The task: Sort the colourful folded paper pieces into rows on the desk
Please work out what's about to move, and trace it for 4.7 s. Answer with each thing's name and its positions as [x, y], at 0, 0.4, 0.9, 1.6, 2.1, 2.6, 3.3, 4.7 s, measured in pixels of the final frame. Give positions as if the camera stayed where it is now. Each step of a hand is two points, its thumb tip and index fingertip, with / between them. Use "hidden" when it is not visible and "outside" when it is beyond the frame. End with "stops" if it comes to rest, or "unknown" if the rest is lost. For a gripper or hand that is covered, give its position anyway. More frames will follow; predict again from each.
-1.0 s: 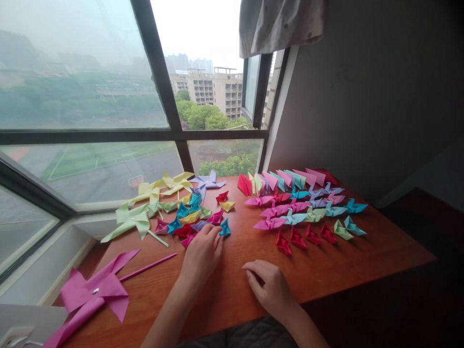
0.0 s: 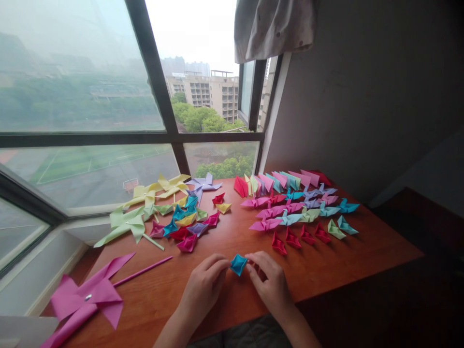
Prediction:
blue paper boat: [239, 265] [238, 266] [245, 257] [364, 222] [357, 223] stops
right hand: [251, 266]/[244, 262] [248, 268]/[243, 266] [258, 265]/[252, 265] [376, 227]/[375, 227] [368, 228]/[367, 228] [368, 229]/[368, 229] [371, 231]/[369, 228] [359, 233]/[357, 230]

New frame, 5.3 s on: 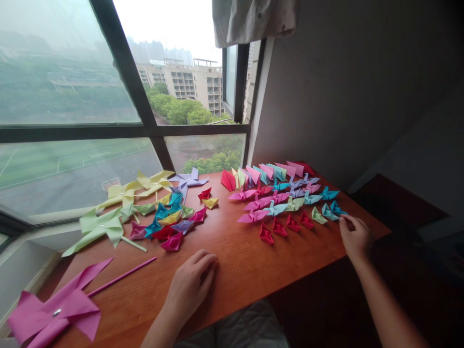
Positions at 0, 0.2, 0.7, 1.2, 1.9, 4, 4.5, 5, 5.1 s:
magenta paper boat: [172, 243] [172, 243] [172, 243] [172, 242] [199, 257] [353, 210] [348, 207] stops
left hand: [215, 266]/[220, 266] [214, 266]/[220, 265] [178, 246]/[179, 241] [166, 251]/[168, 246] [185, 263]/[191, 258] [206, 267]/[210, 264] stops
right hand: [342, 219]/[340, 216] [344, 219]/[342, 216] [263, 249]/[257, 246] [240, 260]/[233, 260] [239, 260]/[232, 259] [364, 207]/[363, 213] [357, 211]/[357, 211] stops

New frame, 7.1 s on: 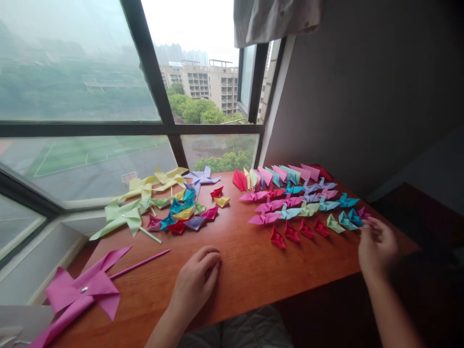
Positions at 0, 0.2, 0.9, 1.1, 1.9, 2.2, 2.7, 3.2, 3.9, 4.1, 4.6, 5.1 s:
lavender paper boat: [195, 223] [195, 223] [195, 223] [196, 224] [205, 241] [226, 258] [225, 261] [248, 264] [299, 257] [298, 255] [294, 252] [293, 251]
left hand: [217, 264]/[223, 265] [212, 260]/[219, 258] [186, 228]/[190, 222] [187, 228]/[192, 225] [193, 245]/[197, 244] [211, 259]/[218, 260] [212, 262]/[220, 259] [210, 260]/[213, 244] [214, 263]/[220, 255] [215, 263]/[221, 257] stops

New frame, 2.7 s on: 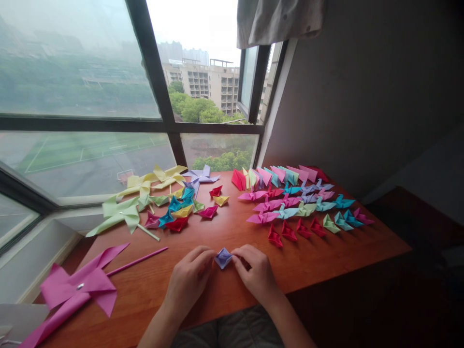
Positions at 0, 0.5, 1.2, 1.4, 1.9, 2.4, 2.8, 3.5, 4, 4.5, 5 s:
lavender paper boat: [223, 258] [246, 261] [296, 255] [295, 253] [290, 250] stops
red paper boat: [177, 224] [177, 224] [177, 224] [177, 224] [177, 224] [177, 224] [177, 224] [177, 224] [178, 225] [183, 227] [196, 235]
left hand: [210, 259]/[218, 256] [208, 257]/[211, 241] [212, 260]/[218, 252] [212, 260]/[219, 254] [214, 260]/[220, 257] [213, 260]/[219, 257] [213, 260]/[219, 258] [191, 240]/[196, 235] [168, 232]/[173, 226] [176, 233]/[181, 229] [186, 238]/[191, 237]
right hand: [236, 257]/[231, 258] [259, 270]/[253, 267] [310, 270]/[308, 265] [308, 266]/[306, 262] [303, 262]/[302, 259] [300, 262]/[299, 259] [300, 260]/[298, 257] [245, 251]/[239, 251] [246, 251]/[242, 250] [246, 250]/[241, 250] [243, 251]/[237, 251]

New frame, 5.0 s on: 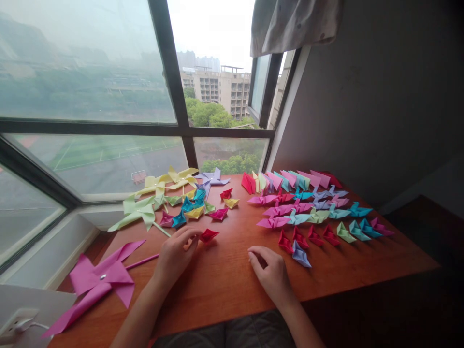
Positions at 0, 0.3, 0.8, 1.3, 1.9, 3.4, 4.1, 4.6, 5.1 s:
red paper boat: [208, 235] [233, 257] [234, 262] [248, 256] [326, 257] [317, 253] stops
left hand: [198, 237]/[203, 238] [220, 258]/[226, 258] [223, 262]/[229, 261] [224, 261]/[230, 258] [225, 261]/[230, 259] [225, 260]/[229, 257] [205, 226]/[208, 218] [215, 222]/[217, 218] [217, 219]/[219, 214]
right hand: [253, 254]/[247, 254] [249, 259]/[244, 257] [247, 259]/[243, 262] [265, 266]/[260, 267] [339, 269]/[340, 268] [265, 259]/[258, 256] [258, 256]/[251, 257] stops

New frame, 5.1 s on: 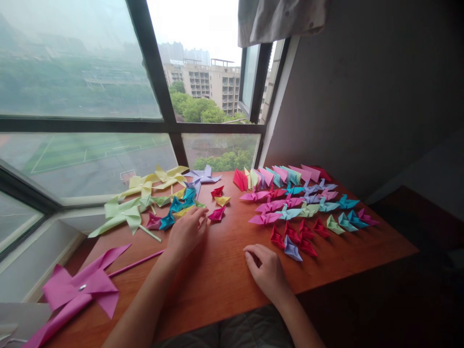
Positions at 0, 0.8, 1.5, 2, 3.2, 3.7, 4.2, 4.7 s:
magenta paper boat: [216, 215] [225, 229] [239, 250] [237, 250] [266, 251] [242, 254] [245, 254] [325, 243]
left hand: [207, 219]/[210, 214] [213, 231]/[218, 232] [226, 249]/[233, 250] [220, 249]/[235, 244] [218, 246]/[229, 239] [228, 256]/[238, 244] [228, 260]/[240, 255] [224, 250]/[234, 246]
right hand: [250, 254]/[243, 255] [253, 250]/[247, 248] [251, 252]/[246, 250] [249, 254]/[244, 255] [281, 266]/[274, 263] [259, 267]/[251, 261] [258, 266]/[250, 261] [341, 259]/[340, 254]

